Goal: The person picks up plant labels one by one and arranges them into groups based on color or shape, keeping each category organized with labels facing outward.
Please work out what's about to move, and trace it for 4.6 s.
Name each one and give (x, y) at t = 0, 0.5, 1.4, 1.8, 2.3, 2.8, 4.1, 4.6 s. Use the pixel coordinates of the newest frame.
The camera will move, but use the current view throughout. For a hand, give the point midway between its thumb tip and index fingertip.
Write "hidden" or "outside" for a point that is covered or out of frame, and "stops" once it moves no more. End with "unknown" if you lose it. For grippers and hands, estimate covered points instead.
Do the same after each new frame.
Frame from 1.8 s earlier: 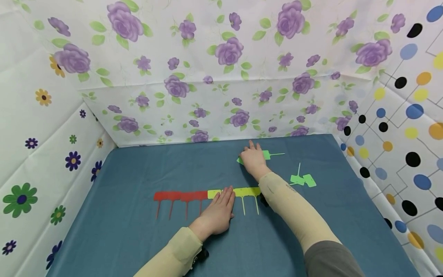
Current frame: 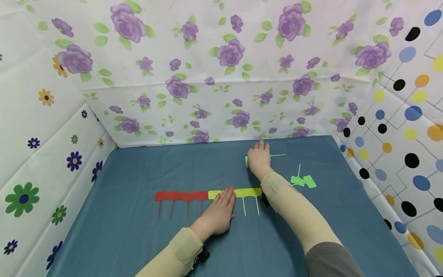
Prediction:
green plant label: (247, 162) (252, 161) (263, 164) (276, 176) (277, 186) (274, 190) hidden (268, 192)
right hand: (246, 158) (250, 159) (265, 161) (277, 173) (278, 183) (274, 188) unknown

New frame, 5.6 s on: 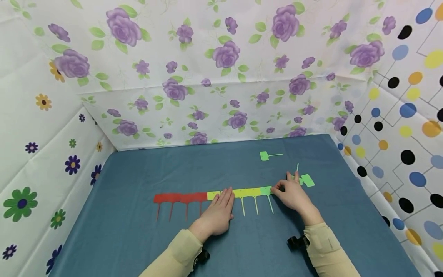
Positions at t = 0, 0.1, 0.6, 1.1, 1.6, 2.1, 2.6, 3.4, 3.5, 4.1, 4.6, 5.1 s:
right hand: (269, 189) (269, 189) (268, 188) (269, 186) (272, 178) (268, 169) (263, 155) stops

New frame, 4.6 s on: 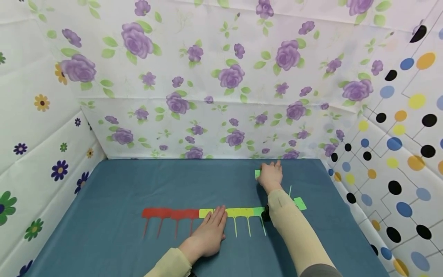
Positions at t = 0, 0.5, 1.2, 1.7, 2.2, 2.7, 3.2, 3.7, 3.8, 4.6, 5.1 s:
green plant label: (258, 174) (259, 173) (261, 173) (262, 178) (263, 176) (266, 175) (279, 186) (288, 200) (289, 200) (291, 207) (287, 211)
right hand: (255, 174) (257, 173) (259, 173) (263, 174) (262, 177) (265, 176) (277, 184) (288, 195) (289, 197) (293, 205) (290, 209)

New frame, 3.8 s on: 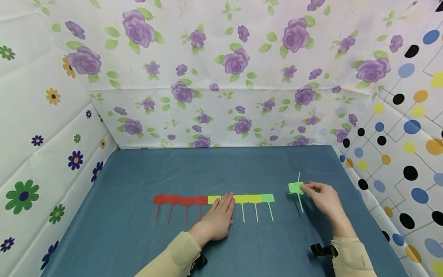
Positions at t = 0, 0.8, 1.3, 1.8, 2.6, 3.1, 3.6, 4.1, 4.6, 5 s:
green plant label: (296, 189) (298, 195) (295, 199) (289, 199) (283, 197) stops
right hand: (297, 185) (301, 193) (298, 197) (291, 197) (285, 197) (284, 197) (284, 197) (286, 193) (302, 189) (308, 189)

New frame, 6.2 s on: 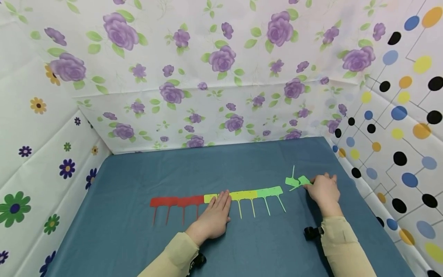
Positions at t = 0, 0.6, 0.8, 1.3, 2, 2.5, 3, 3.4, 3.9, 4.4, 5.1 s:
green plant label: (305, 182) (314, 179) (317, 178) (297, 182) (296, 180) (291, 186) (289, 187) stops
green plant label: (292, 182) (292, 182) (292, 182) (292, 182) (303, 174) (306, 176) stops
right hand: (303, 183) (309, 185) (312, 182) (291, 176) (290, 173) (287, 176) (286, 180) (286, 182) (285, 182) (288, 179) (298, 176)

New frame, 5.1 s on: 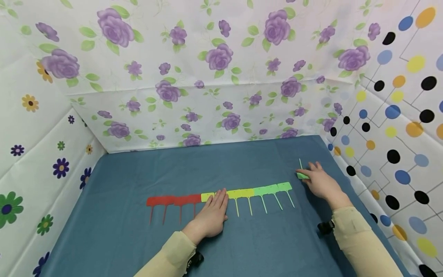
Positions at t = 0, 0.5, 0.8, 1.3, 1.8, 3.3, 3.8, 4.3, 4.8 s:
right hand: (294, 174) (298, 171) (296, 175) (297, 176) (297, 175) (299, 173) (302, 177) stops

